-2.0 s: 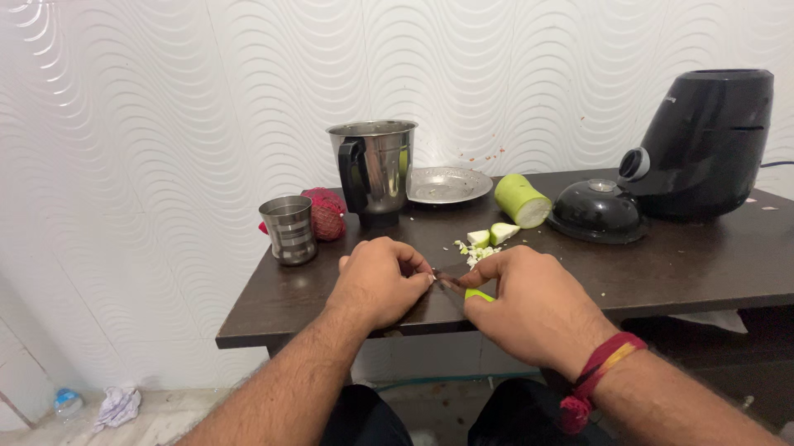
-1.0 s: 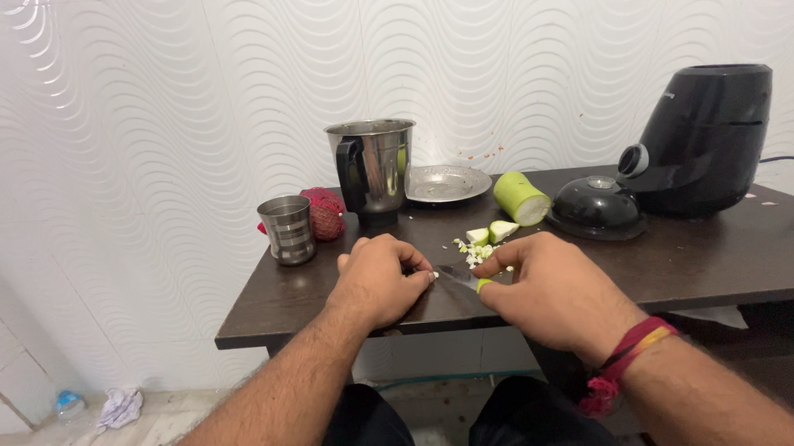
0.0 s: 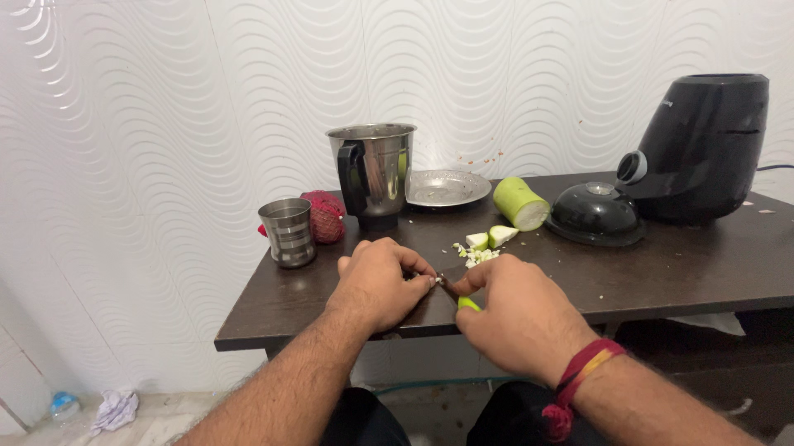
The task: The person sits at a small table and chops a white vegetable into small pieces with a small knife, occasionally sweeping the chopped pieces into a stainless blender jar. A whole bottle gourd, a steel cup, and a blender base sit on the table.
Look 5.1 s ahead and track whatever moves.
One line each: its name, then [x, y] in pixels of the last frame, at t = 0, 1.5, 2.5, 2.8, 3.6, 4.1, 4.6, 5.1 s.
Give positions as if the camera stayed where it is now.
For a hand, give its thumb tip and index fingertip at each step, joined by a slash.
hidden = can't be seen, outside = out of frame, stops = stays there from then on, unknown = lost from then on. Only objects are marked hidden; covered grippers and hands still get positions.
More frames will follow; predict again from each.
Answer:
small knife with green handle: [465, 302] [525, 257] [553, 260] [566, 256] [578, 261] stops
stainless blender jar with black handle: [373, 173] [373, 173] [373, 173] [373, 173] [373, 173] [373, 173] [368, 170] [417, 187]
pile of finely chopped gourd: [478, 256] [478, 256] [459, 263] [457, 262] [437, 260] [443, 262] [449, 263] [455, 263]
left hand: [430, 283]/[430, 284] [409, 274]/[405, 262] [459, 288]/[427, 230] [406, 258]/[395, 218] [383, 229]/[334, 189] [385, 215]/[347, 179] [397, 193]/[377, 182] [378, 236]/[367, 229]
right hand: [466, 313]/[458, 287] [535, 272]/[529, 255] [558, 268]/[553, 255] [573, 258]/[563, 237] [418, 273]/[430, 223] [425, 276]/[403, 261] [431, 274]/[427, 253] [437, 269]/[448, 264]

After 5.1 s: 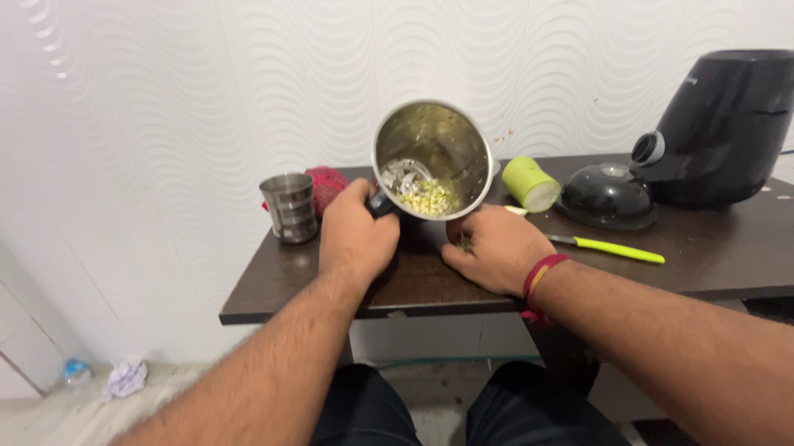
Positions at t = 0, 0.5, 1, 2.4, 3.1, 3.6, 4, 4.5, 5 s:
pile of finely chopped gourd: [465, 243] [475, 248] [519, 165] [421, 189] stops
left hand: [387, 212]/[376, 205] [430, 232]/[389, 222] [447, 231]/[393, 223] [422, 211]/[385, 225] [426, 217]/[385, 224] [425, 217]/[388, 227] [425, 218]/[386, 230] [424, 217]/[385, 226] [419, 207]/[384, 230]
right hand: [447, 249]/[458, 244] [473, 221]/[484, 228] [518, 138]/[495, 150] [447, 256]/[443, 244] [491, 297]/[465, 264] [522, 317]/[497, 303] [515, 304]/[505, 302] [444, 120]/[431, 123] [516, 296]/[499, 250]

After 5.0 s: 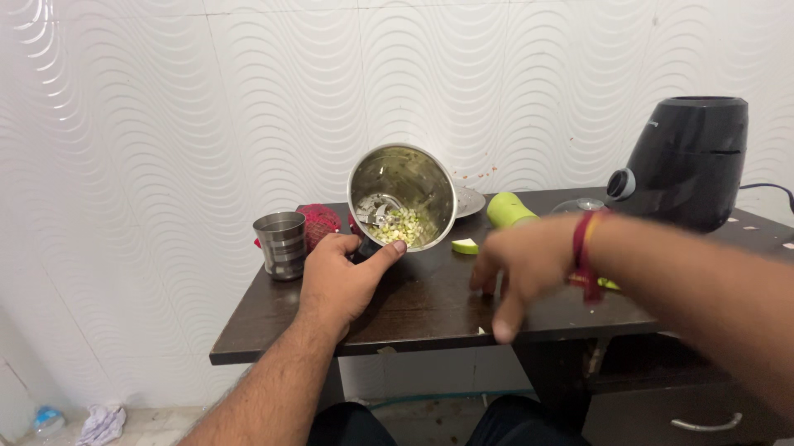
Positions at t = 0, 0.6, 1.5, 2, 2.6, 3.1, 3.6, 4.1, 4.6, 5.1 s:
small knife with green handle: [605, 284] [605, 284] [605, 284] [605, 284] [543, 269] [555, 275] [531, 266] [448, 272] [443, 290] [493, 280]
stainless blender jar with black handle: [401, 199] [401, 200] [369, 186] [410, 189] [375, 189] stops
large bottle gourd wedge: hidden hidden [493, 248] [434, 276] [434, 275] [434, 270] [422, 271] [425, 273] [416, 270] [418, 273]
white-faced bottle gourd chunk: hidden hidden hidden hidden hidden hidden hidden hidden [439, 272] [478, 261]
left hand: [401, 246]/[369, 267] [400, 248]/[369, 264] [365, 230]/[352, 226] [377, 224]/[369, 216] [360, 185]/[346, 185] [439, 269]/[414, 245] [427, 281]/[411, 260] [423, 279]/[414, 274] stops
right hand: [496, 328]/[479, 284] [470, 299]/[463, 292] [487, 255]/[472, 232] [446, 288]/[438, 251] [550, 274]/[545, 270] [554, 282]/[556, 273] [535, 274]/[526, 252] [456, 278]/[451, 264] [454, 304]/[454, 308] [506, 277]/[491, 283]

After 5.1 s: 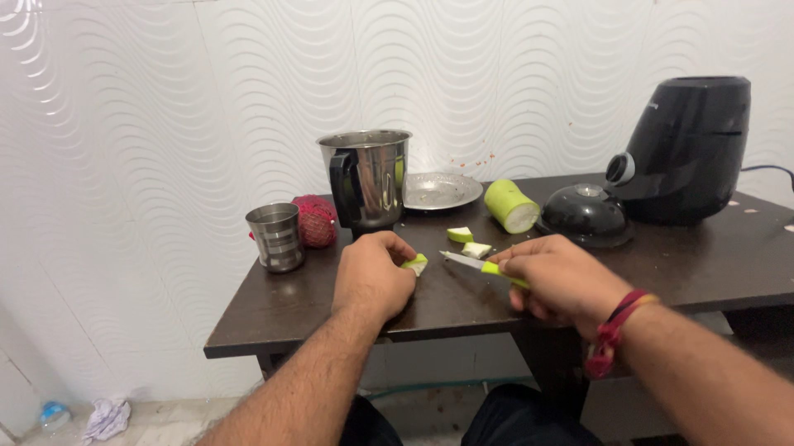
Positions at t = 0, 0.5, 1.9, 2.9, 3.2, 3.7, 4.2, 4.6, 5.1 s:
small knife with green handle: [489, 268] [462, 268] [509, 268] [464, 273] [461, 283] [480, 297] [468, 276] [450, 288] [479, 282]
large bottle gourd wedge: [416, 263] [432, 262] [435, 264] [432, 270] stops
left hand: [416, 269]/[409, 259] [422, 274]/[420, 265] [409, 267]/[413, 232] [432, 278]/[423, 270] [434, 279]/[425, 274] [429, 279]/[421, 279] [421, 277]/[423, 274] [424, 279]/[421, 276] [419, 279]/[419, 265]
right hand: [504, 265]/[490, 272] [468, 279]/[460, 260] [520, 262]/[506, 267] [471, 278]/[467, 271] [473, 294]/[466, 283] [484, 299]/[477, 281] [477, 283]/[478, 269] [457, 292]/[455, 284] [498, 293]/[487, 276]

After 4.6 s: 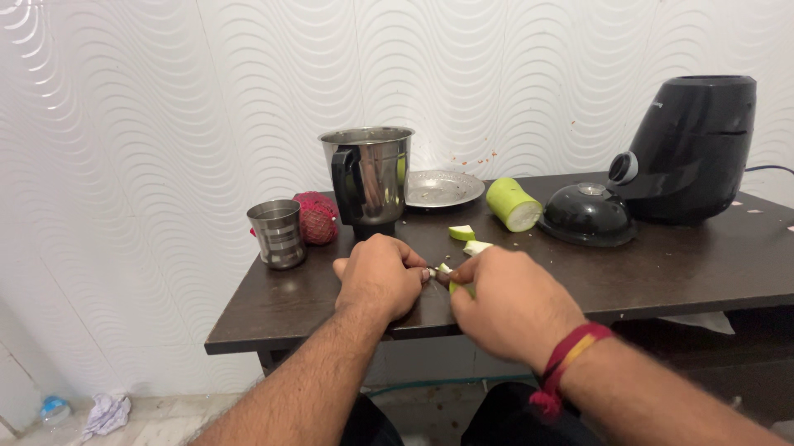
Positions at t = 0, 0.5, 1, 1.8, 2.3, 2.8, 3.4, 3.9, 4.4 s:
small knife with green handle: [453, 286] [481, 281] [463, 288] [502, 276] [470, 295] [474, 284] [480, 276] [466, 295] [479, 279]
left hand: [425, 277]/[422, 274] [421, 277]/[421, 263] [425, 275]/[424, 274] [436, 277]/[438, 278] [440, 276]/[429, 277] [434, 279]/[430, 277] [429, 276]/[427, 276] stops
right hand: [459, 290]/[457, 283] [500, 292]/[489, 275] [467, 295]/[465, 280] [508, 279]/[505, 275] [473, 301]/[471, 283] [487, 293]/[483, 281] [481, 283]/[482, 271] [477, 304]/[472, 290] [492, 288]/[487, 273]

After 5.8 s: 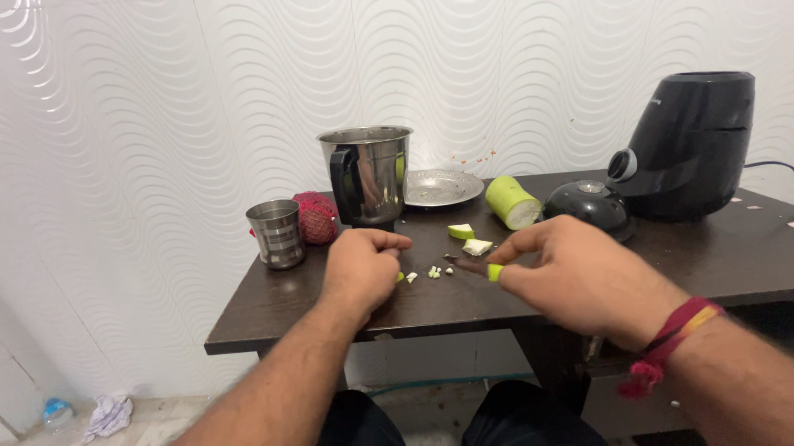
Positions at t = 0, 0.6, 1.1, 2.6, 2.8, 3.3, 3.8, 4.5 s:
small knife with green handle: [493, 271] [454, 290] [447, 297] [467, 288] [470, 281] [451, 284] [437, 281] [442, 300]
left hand: [395, 255]/[409, 243] [405, 278]/[404, 277] [406, 278]/[402, 278] [370, 270]/[390, 237] [373, 276]/[382, 247] [405, 279]/[394, 269] [396, 276]/[393, 275] [403, 277]/[399, 267]
right hand: [508, 284]/[501, 276] [457, 297]/[461, 287] [460, 304]/[461, 297] [465, 296]/[469, 283] [470, 288]/[476, 275] [450, 292]/[456, 276] [439, 291]/[433, 275] [442, 308]/[442, 290]

